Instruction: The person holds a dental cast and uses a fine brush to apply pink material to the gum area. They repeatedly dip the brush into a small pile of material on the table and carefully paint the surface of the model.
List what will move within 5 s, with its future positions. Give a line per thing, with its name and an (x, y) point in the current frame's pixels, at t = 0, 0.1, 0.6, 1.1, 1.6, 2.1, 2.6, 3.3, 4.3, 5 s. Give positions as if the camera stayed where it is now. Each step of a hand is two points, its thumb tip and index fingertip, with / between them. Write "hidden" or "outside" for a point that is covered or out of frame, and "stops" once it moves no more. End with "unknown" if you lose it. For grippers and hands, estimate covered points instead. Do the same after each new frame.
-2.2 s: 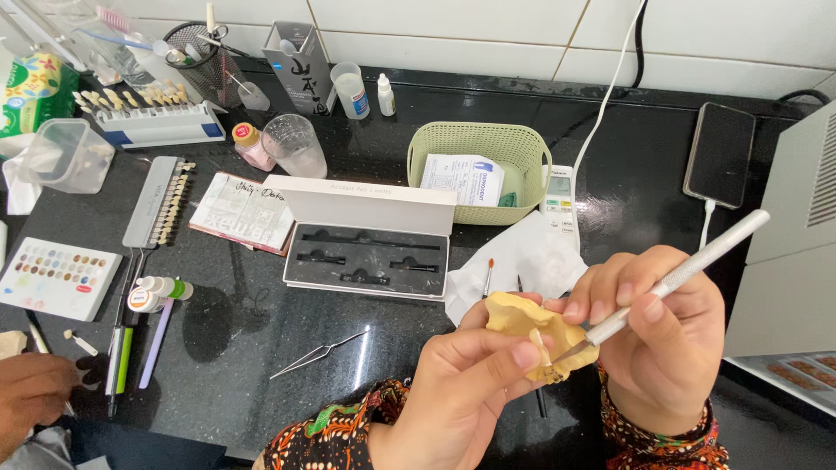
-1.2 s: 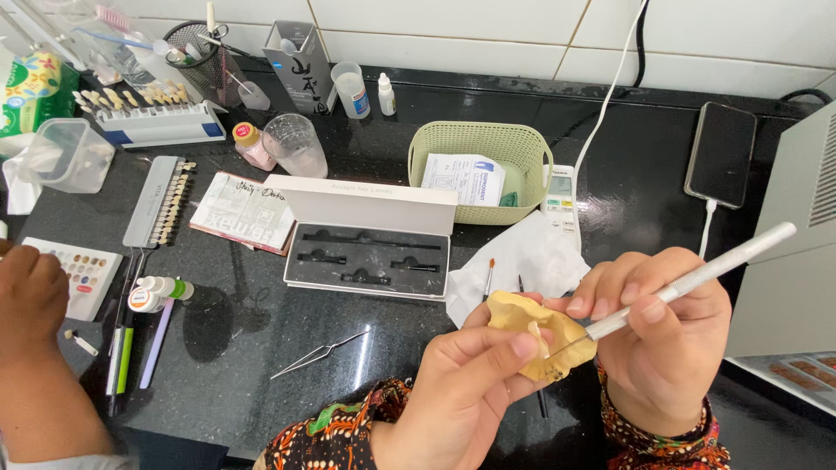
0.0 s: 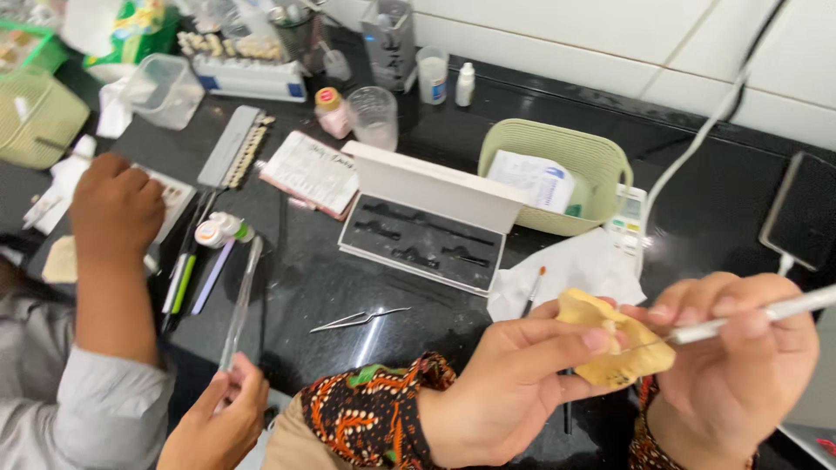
yellow dental cast: (617, 339) (616, 341) (606, 334) (575, 323) (541, 289) (539, 287) (539, 287) (588, 329) (601, 338) (603, 340)
silver craft knife: (738, 321) (727, 321) (711, 293) (782, 372) (614, 437) (577, 418) (570, 420) (739, 332) (726, 320) (734, 326)
left hand: (594, 335)/(621, 335) (592, 337)/(621, 340) (587, 333)/(600, 321) (547, 320)/(573, 319) (512, 299)/(540, 294) (508, 300)/(527, 301) (506, 301)/(525, 302) (560, 327)/(590, 330) (572, 332)/(600, 345) (573, 332)/(608, 344)
right hand: (752, 315)/(715, 333) (762, 322)/(720, 330) (734, 323)/(710, 296) (774, 384)/(748, 365) (579, 420)/(614, 417) (561, 419)/(598, 419) (555, 432)/(594, 418) (744, 342)/(691, 343) (723, 321)/(681, 326) (738, 326)/(692, 332)

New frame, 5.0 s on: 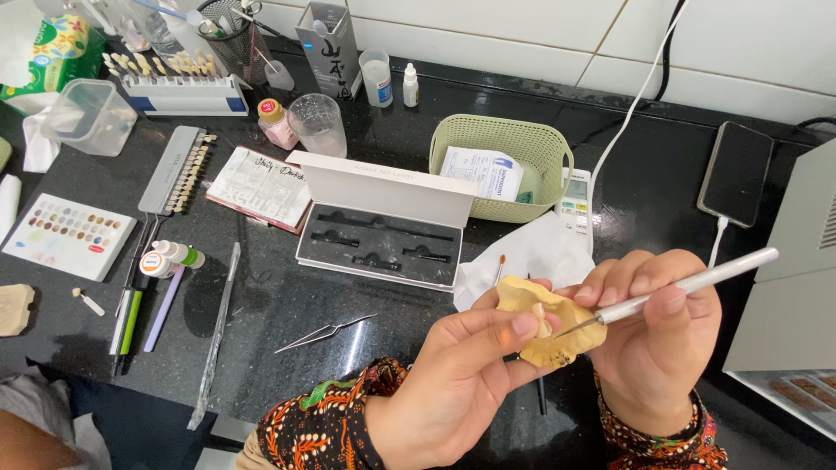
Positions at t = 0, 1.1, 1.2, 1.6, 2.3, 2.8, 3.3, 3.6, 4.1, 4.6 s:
yellow dental cast: (551, 321) (547, 327) (547, 327) (547, 326) (530, 300) (496, 260) (488, 280) (494, 285) (487, 282) (455, 265)
silver craft knife: (669, 292) (688, 325) (689, 323) (687, 324) (748, 306) (554, 322) (539, 304) stops
left hand: (521, 317)/(557, 325) (520, 319)/(551, 297) (523, 320)/(553, 301) (521, 319)/(551, 299) (496, 294)/(527, 285) (470, 248)/(493, 242) (468, 266)/(486, 263) (477, 272)/(493, 269) (468, 271)/(484, 265) (436, 255)/(454, 246)
right hand: (672, 292)/(635, 304) (678, 321)/(648, 334) (679, 322)/(649, 335) (677, 323)/(646, 331) (783, 317)/(735, 309) (554, 317)/(540, 301) (544, 325)/(527, 308) (484, 360)/(483, 327) (513, 345)/(530, 350) (532, 344)/(534, 315)

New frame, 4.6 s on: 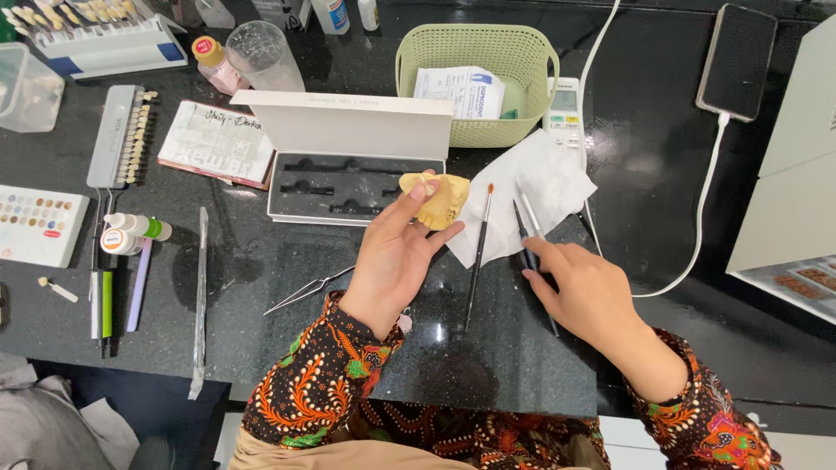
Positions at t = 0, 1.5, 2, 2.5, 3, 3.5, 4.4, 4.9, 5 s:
yellow dental cast: (438, 198) (438, 207) (407, 181) (413, 181) (411, 181) (414, 181) (357, 165) (330, 161) (330, 159)
grey-handled fine brush: (534, 268) (433, 362) (504, 309) (493, 299) (491, 298) (494, 295) outside (265, 14) outside
left hand: (414, 190)/(434, 178) (413, 196)/(437, 186) (378, 176)/(404, 165) (383, 175)/(412, 163) (381, 176)/(411, 163) (385, 178)/(413, 169) (331, 168)/(351, 151) (307, 164)/(324, 145) (306, 164)/(325, 144)
right hand: (529, 273)/(529, 243) (436, 376)/(417, 365) (484, 308)/(473, 308) (482, 299)/(471, 304) (480, 297)/(470, 305) (484, 295)/(473, 303) outside (275, 8)/(287, 10) outside

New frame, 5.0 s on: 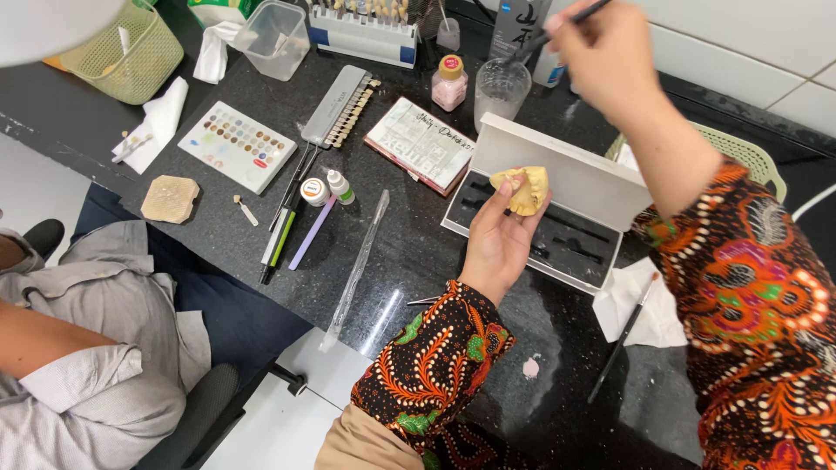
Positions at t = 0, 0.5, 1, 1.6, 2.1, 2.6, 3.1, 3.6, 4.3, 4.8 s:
yellow dental cast: (524, 188) (531, 195) (541, 204) (557, 212) (561, 212) (562, 212) (571, 220) (581, 228) (650, 303) (636, 296)
grey-handled fine brush: (562, 27) outside (708, 337) (636, 362) (620, 367) (624, 368) (625, 368) (710, 340) (809, 300) (777, 301)
left hand: (505, 185)/(521, 174) (507, 191)/(527, 179) (520, 200)/(539, 189) (537, 204)/(557, 196) stops
right hand: (555, 23)/(555, 27) outside/(820, 264) (720, 343)/(717, 333) (624, 362)/(624, 355) (605, 368)/(605, 360) (609, 369)/(610, 360) (611, 368)/(612, 360) (710, 348)/(705, 336) (821, 302)/(787, 300) (798, 303)/(758, 305)

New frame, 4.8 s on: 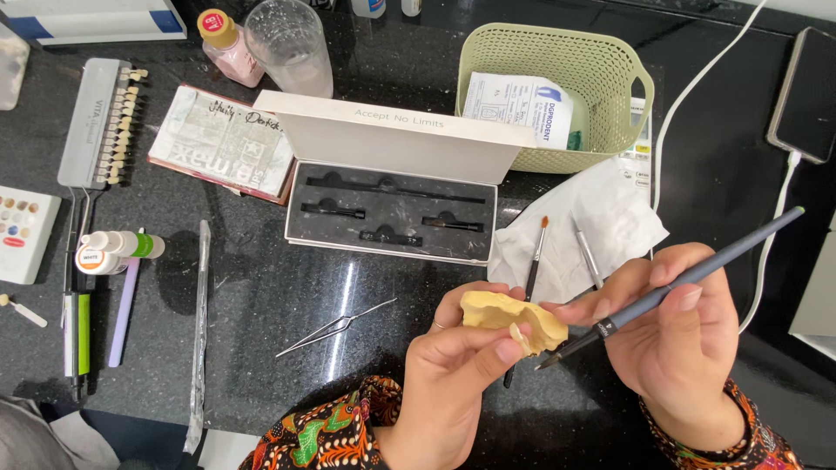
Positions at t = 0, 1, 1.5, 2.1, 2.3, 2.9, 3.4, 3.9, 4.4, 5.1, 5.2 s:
yellow dental cast: (517, 321) (522, 319) (522, 320) (521, 321) (519, 320) (471, 258) (444, 239) stops
grey-handled fine brush: (671, 287) (673, 276) (667, 275) (667, 276) (669, 278) (668, 331) (556, 373) (551, 364) (550, 362) (554, 366) (553, 368)
left hand: (514, 348)/(522, 337) (520, 345)/(527, 334) (521, 345)/(528, 334) (517, 343)/(529, 334) (515, 341)/(528, 333) (449, 260)/(465, 241) (420, 235)/(435, 212) stops
right hand: (694, 290)/(652, 292) (684, 283)/(649, 286) (680, 278)/(643, 282) (683, 278)/(643, 285) (679, 283)/(645, 289) (690, 338)/(664, 327) (527, 377)/(532, 364) (524, 372)/(527, 358) stops

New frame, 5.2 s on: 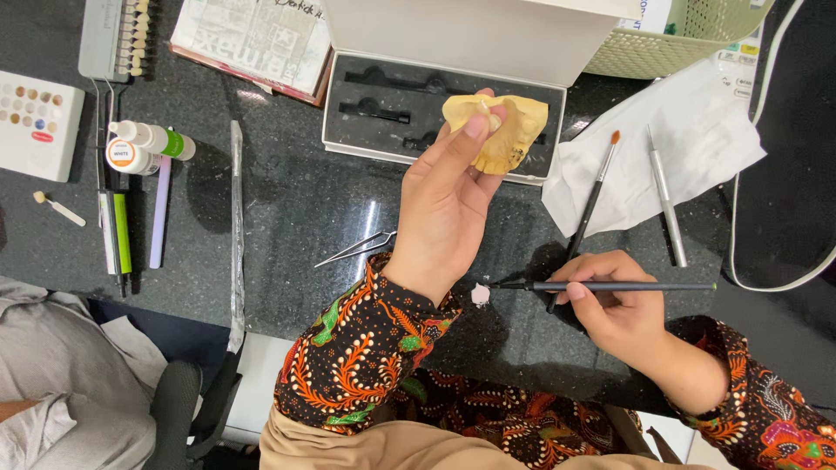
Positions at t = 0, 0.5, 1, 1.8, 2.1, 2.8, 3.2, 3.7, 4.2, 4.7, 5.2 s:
yellow dental cast: (502, 131) (504, 132) (514, 146) (614, 248) (622, 265) (626, 274) (627, 275) (625, 274) (611, 251) stops
grey-handled fine brush: (602, 286) (598, 287) (653, 264) (754, 247) (728, 236) (719, 232) (720, 232) (742, 230) (783, 306) (784, 330) (775, 338)
left hand: (472, 127)/(492, 100) (473, 127)/(494, 103) (487, 139)/(506, 116) (590, 246)/(609, 256) (605, 266)/(621, 277) (614, 281)/(626, 288) (613, 284)/(625, 290) (612, 279)/(626, 287) (590, 251)/(610, 259) stops
right hand: (572, 286)/(578, 279) (566, 288)/(571, 281) (660, 273)/(644, 257) (766, 256)/(710, 252) (738, 234)/(692, 246) (730, 231)/(684, 251) (733, 229)/(686, 252) (755, 230)/(704, 251) (769, 313)/(756, 289) (755, 329)/(764, 306) (740, 330)/(750, 308)

